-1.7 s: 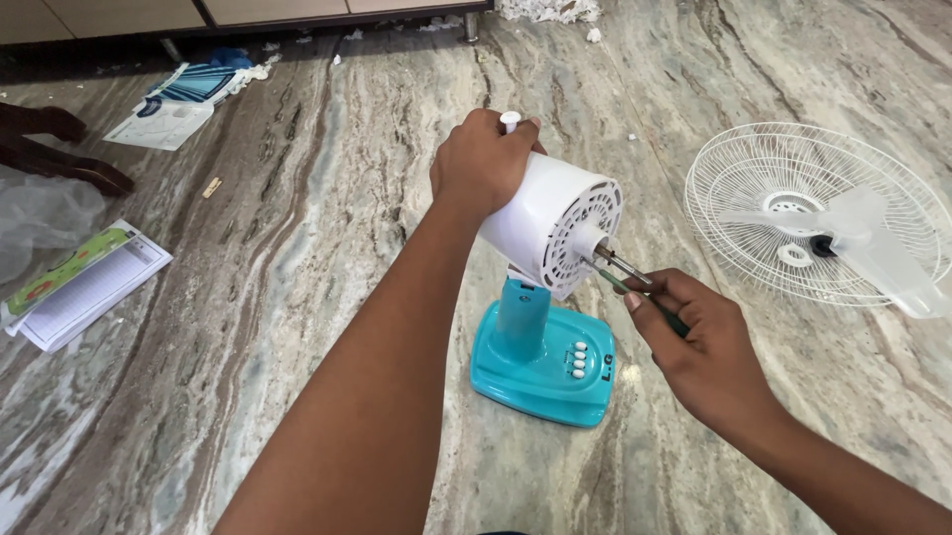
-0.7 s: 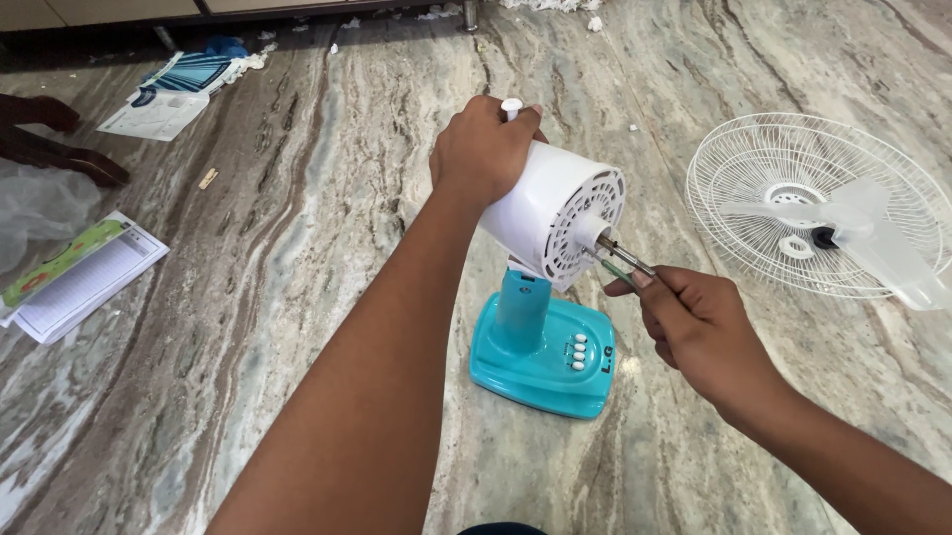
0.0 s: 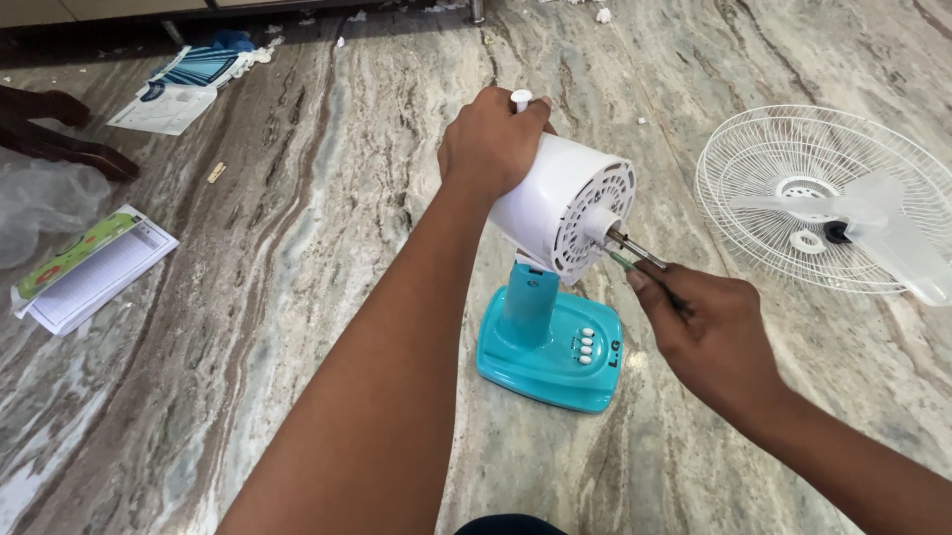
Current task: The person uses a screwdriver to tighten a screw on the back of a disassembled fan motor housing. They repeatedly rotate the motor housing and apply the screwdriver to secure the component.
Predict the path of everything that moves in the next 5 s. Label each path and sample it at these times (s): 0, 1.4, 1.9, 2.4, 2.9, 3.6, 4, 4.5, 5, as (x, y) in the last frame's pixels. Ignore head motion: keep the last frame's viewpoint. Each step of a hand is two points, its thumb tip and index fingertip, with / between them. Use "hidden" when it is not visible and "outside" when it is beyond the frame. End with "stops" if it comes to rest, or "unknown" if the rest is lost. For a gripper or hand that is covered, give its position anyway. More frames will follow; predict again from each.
table fan body with white motor housing and teal base: (561, 207) (561, 205) (561, 209) (555, 211) (556, 212) (564, 218) (569, 215) (470, 260) (501, 362)
green-handled screwdriver: (644, 275) (663, 277) (657, 278) (647, 281) (682, 272) (666, 260) (721, 264) (699, 293) (717, 323)
left hand: (541, 106)/(534, 131) (545, 99)/(532, 125) (545, 106)/(537, 135) (538, 109)/(533, 137) (540, 112)/(537, 138) (545, 116)/(535, 139) (558, 88)/(540, 145) (410, 152)/(463, 197) (452, 280)/(500, 300)
right hand: (636, 281)/(630, 282) (659, 284)/(655, 282) (651, 279)/(640, 289) (645, 278)/(623, 288) (619, 284)/(631, 266) (604, 268)/(613, 256) (660, 269)/(664, 260) (658, 300)/(651, 298) (678, 334)/(677, 331)

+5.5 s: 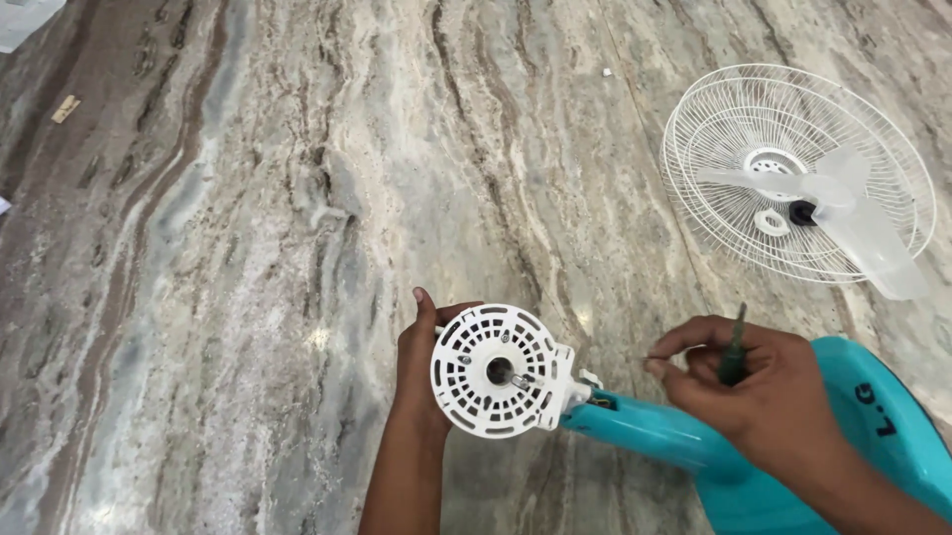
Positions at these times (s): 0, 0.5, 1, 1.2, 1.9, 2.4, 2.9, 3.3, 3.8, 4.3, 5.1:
table fan body with white motor housing and teal base: (497, 370) (517, 384) (522, 387) (527, 384) (533, 385) (534, 381) (535, 378) (539, 377) (539, 379) (540, 379) (548, 385)
green-handled screwdriver: (733, 354) (628, 387) (620, 389) (622, 391) (637, 404) (629, 389) (628, 383) (629, 387) (626, 387) (631, 382) (630, 358)
small metal screw: (649, 360) (561, 392) (555, 396) (558, 394) hidden hidden hidden hidden hidden hidden hidden
left hand: (416, 291)/(479, 307) (436, 288)/(498, 309) (437, 290)/(500, 311) (437, 290)/(502, 311) (439, 288)/(504, 310) (441, 289)/(505, 311) (443, 288)/(506, 309) stops
right hand: (663, 370)/(662, 357) (567, 399)/(558, 389) (558, 404)/(558, 391) (570, 413)/(567, 391) (587, 428)/(583, 400) (590, 418)/(574, 385) (584, 414)/(570, 380) (588, 413)/(577, 387) (585, 416)/(572, 390) (590, 417)/(575, 378) (570, 386)/(582, 357)

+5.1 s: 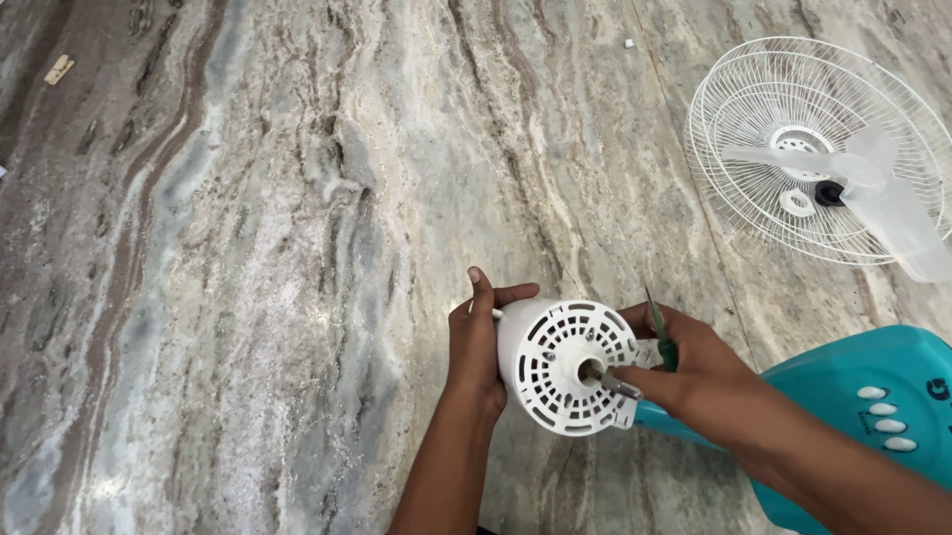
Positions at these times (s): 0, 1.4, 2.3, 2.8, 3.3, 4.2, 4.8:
table fan body with white motor housing and teal base: (574, 367) (566, 337) stops
green-handled screwdriver: (663, 340) (688, 312) (660, 318) (645, 323) (664, 307) (673, 317) (661, 324)
right hand: (602, 368)/(611, 339) (708, 322)/(698, 272) (662, 339)/(647, 298) (667, 335)/(638, 278) (662, 335)/(699, 306) (665, 345)/(692, 322) (661, 359)/(682, 319)

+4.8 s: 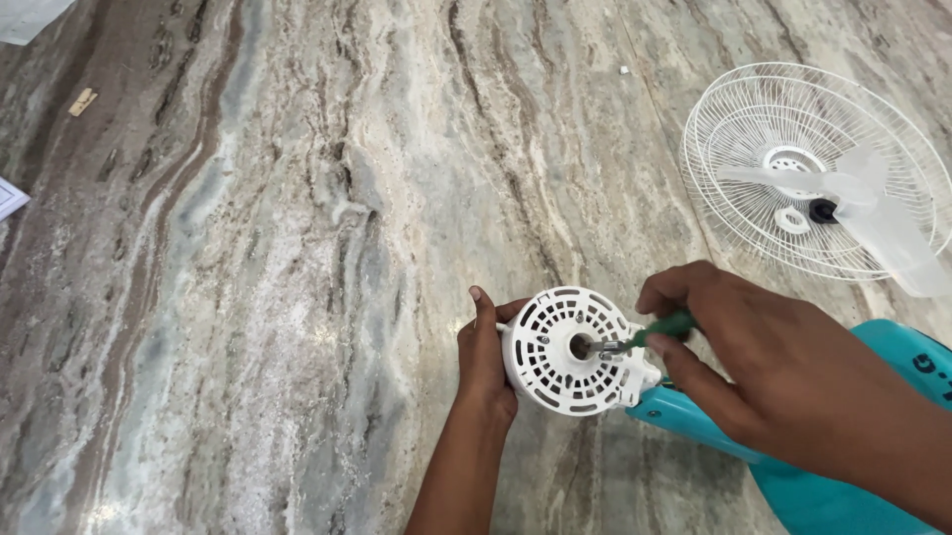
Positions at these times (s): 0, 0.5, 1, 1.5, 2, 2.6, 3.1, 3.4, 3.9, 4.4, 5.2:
right hand: (658, 362)/(677, 325) (652, 366)/(680, 336) (648, 354)/(687, 328) (673, 339)/(676, 307) (670, 343)/(726, 329) (691, 347)/(668, 299) (700, 345)/(753, 348) (672, 356)/(650, 282) (683, 357)/(716, 319) (678, 358)/(644, 291) (667, 354)/(665, 302)

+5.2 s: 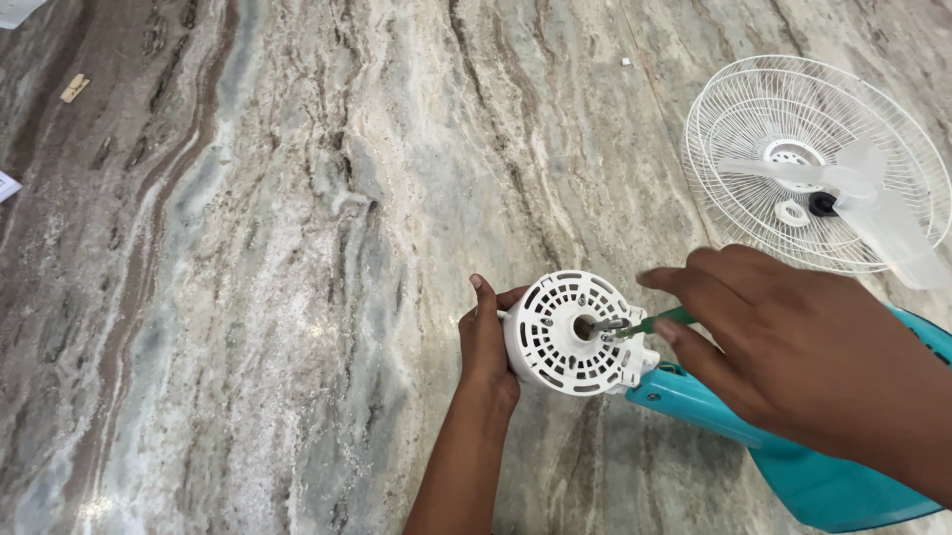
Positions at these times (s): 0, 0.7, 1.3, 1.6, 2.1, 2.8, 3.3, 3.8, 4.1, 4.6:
table fan body with white motor housing and teal base: (574, 333) (577, 332) (578, 334) (578, 334) (571, 335) (526, 364) (508, 366) (510, 358) stops
green-handled screwdriver: (657, 321) (669, 327) (686, 324) (688, 323) (767, 268) (782, 284) (739, 295) (721, 302) stops
left hand: (473, 276)/(531, 292) (474, 277)/(531, 293) (474, 276)/(533, 292) (475, 276)/(534, 292) (472, 277)/(530, 290) (459, 273)/(515, 294) (454, 277)/(505, 298) stops
right hand: (667, 340)/(665, 289) (675, 363)/(717, 332) (668, 341)/(675, 322) (664, 339)/(672, 320) (734, 284)/(735, 273) (767, 302)/(771, 298) (745, 334)/(742, 316) (738, 335)/(739, 311) (735, 334)/(740, 319) (737, 331)/(745, 320)

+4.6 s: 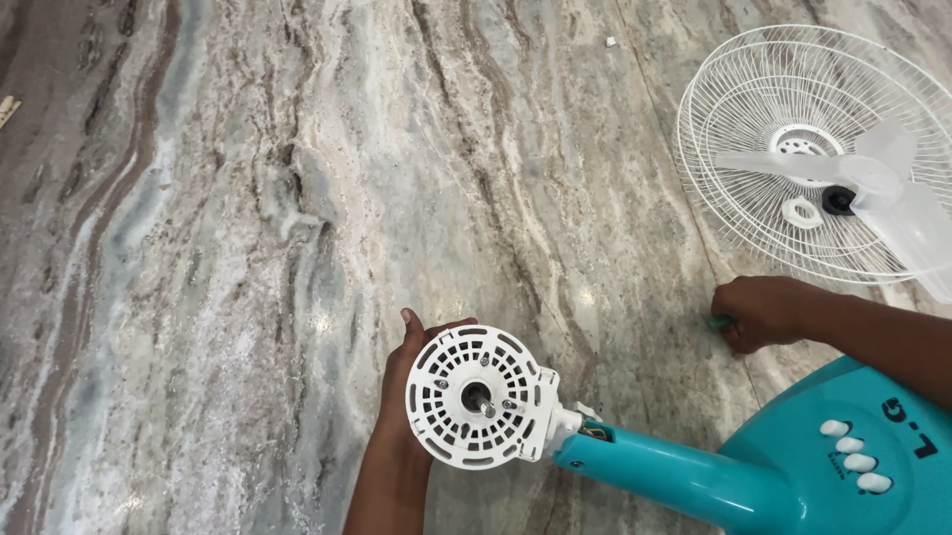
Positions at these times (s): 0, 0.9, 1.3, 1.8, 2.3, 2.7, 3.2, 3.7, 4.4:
table fan body with white motor housing and teal base: (476, 397) (493, 400) (502, 398) (530, 396) (547, 389) (550, 393) stops
green-handled screwdriver: (720, 321) (719, 332) (652, 271) (695, 424) (644, 463) (610, 463) (609, 465) (617, 461) (608, 496)
small metal screw: hidden hidden hidden (578, 424) (562, 452) (546, 447) (545, 443) (551, 438) (545, 450)
left hand: (406, 312)/(471, 325) (414, 313)/(480, 329) (420, 312)/(486, 331) (426, 327)/(496, 336) (433, 339)/(504, 339) (433, 340)/(506, 343) (436, 339)/(509, 342) stops
right hand: (739, 347)/(748, 335) (750, 354)/(739, 340) (630, 303)/(621, 283) (607, 455)/(595, 422) (577, 475)/(571, 448) (563, 464)/(554, 431) (567, 471)/(555, 433) (573, 461)/(562, 424) (562, 481)/(555, 451)

